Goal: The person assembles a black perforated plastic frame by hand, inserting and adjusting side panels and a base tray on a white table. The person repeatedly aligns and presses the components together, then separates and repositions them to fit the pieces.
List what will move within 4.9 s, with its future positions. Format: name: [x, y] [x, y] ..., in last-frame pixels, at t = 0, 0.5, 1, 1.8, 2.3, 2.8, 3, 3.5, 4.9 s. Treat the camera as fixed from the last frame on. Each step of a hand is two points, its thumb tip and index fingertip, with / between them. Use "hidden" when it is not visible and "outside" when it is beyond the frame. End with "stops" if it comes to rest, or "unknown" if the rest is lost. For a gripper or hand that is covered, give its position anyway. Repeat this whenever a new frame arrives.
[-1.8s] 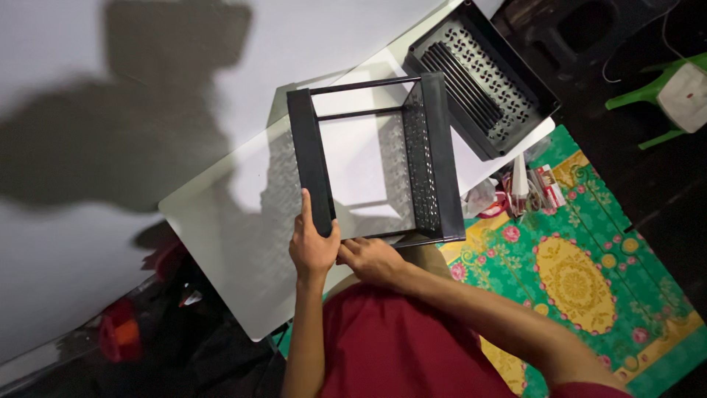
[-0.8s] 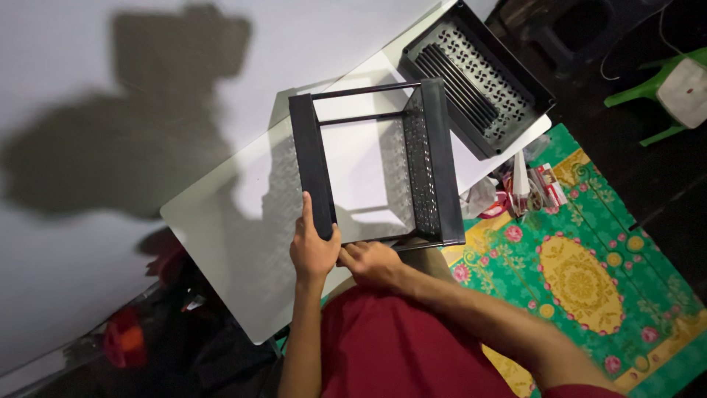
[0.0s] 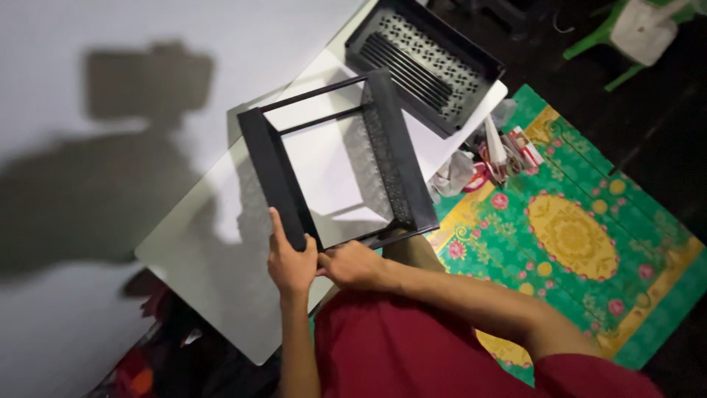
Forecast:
black plastic rack frame with two trays and rods: [337, 166] [337, 171] [340, 169] [344, 173] [343, 172] [342, 173] [348, 177] [346, 176] [332, 176]
left hand: [307, 236]/[269, 207] [302, 242]/[263, 206] [304, 242]/[264, 206] [305, 238]/[266, 205] [304, 234]/[266, 205] [304, 232]/[265, 206] [307, 232]/[270, 206] [312, 235]/[266, 219] [299, 235]/[263, 224]
right hand: [320, 274]/[328, 263] [323, 275]/[312, 259] [324, 271]/[323, 264] [324, 273]/[320, 263] [313, 273]/[320, 262] [321, 268]/[319, 259] [317, 271]/[320, 265] [313, 272]/[318, 277] [312, 275]/[313, 273]

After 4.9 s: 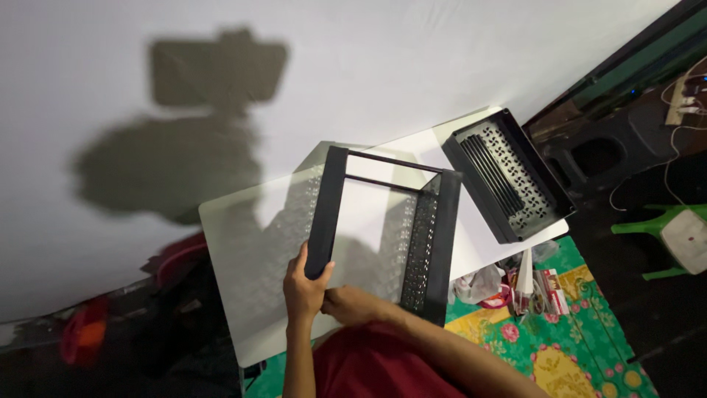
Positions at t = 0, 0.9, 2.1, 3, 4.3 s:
left hand: [332, 264]/[308, 240] [327, 258]/[305, 234] [326, 258]/[309, 232] [329, 258]/[311, 230] [329, 257]/[314, 225]
right hand: [322, 306]/[322, 305] [320, 302]/[319, 295] [309, 295]/[308, 309] [309, 299]/[306, 300] [301, 291]/[299, 297]

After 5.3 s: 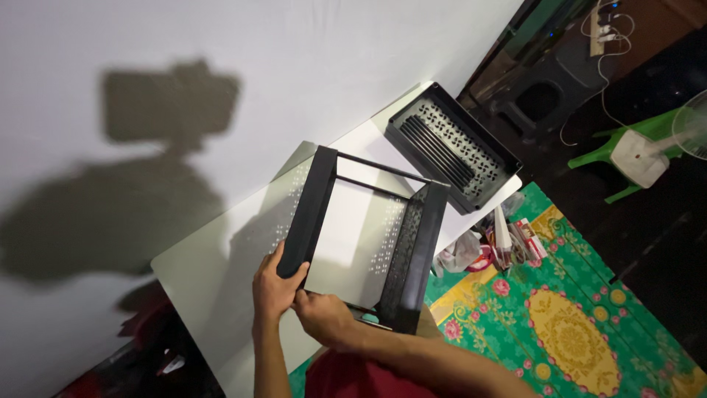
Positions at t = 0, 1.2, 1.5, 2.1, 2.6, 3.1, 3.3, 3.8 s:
right hand: [293, 307]/[302, 302] [293, 303]/[297, 302] [300, 307]/[302, 301] [301, 304]/[312, 301] [301, 302]/[315, 305] [301, 297]/[317, 318] [302, 306]/[319, 303] [305, 297]/[326, 310]

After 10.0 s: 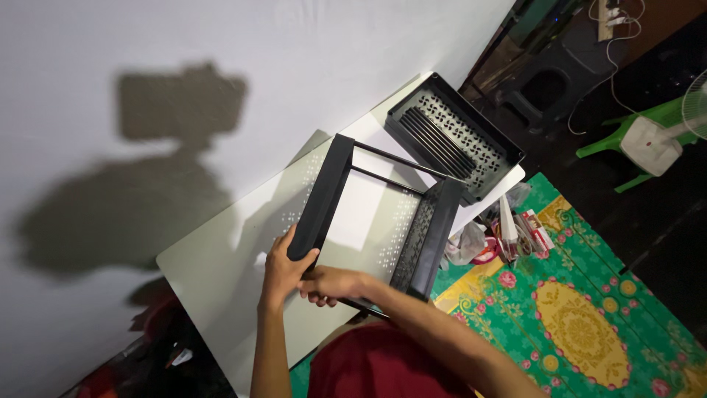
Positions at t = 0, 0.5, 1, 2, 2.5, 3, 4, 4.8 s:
right hand: [298, 285]/[306, 299] [298, 288]/[303, 291] [301, 293]/[312, 293] [300, 284]/[305, 296] [302, 288]/[304, 282] [301, 288]/[308, 285] [301, 282]/[298, 285] [301, 285]/[307, 283]

